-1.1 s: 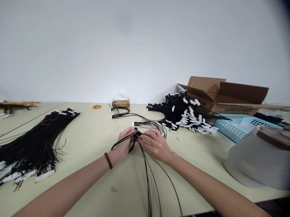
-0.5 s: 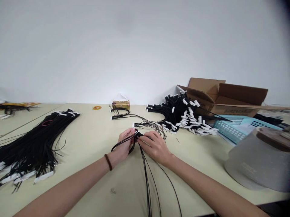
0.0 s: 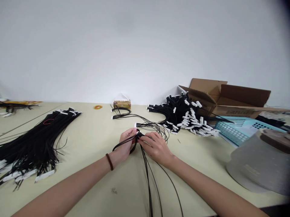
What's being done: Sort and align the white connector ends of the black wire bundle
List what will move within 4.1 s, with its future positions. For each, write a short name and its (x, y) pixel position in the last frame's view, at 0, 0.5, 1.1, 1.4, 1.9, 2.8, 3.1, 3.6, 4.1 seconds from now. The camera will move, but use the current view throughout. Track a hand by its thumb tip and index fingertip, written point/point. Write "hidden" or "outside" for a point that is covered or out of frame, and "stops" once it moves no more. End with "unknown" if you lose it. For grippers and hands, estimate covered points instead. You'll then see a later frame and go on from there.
black wire bundle with white connectors: (140, 136) (141, 137) (141, 135) (142, 136) (141, 135) (142, 136) (142, 136) (142, 138) (135, 133)
left hand: (140, 129)/(136, 136) (141, 129)/(137, 135) (140, 130)/(138, 134) (140, 129)/(139, 136) (140, 127)/(140, 134) (140, 127)/(142, 135) (141, 126)/(142, 134) (142, 127)/(143, 136) (133, 126)/(135, 131)
right hand: (143, 141)/(139, 143) (144, 142)/(139, 141) (184, 114)/(180, 122) (181, 115)/(177, 112) (155, 133)/(150, 134) (152, 132)/(147, 133) (152, 133)/(148, 135) (151, 133)/(147, 134) (140, 128)/(137, 129)

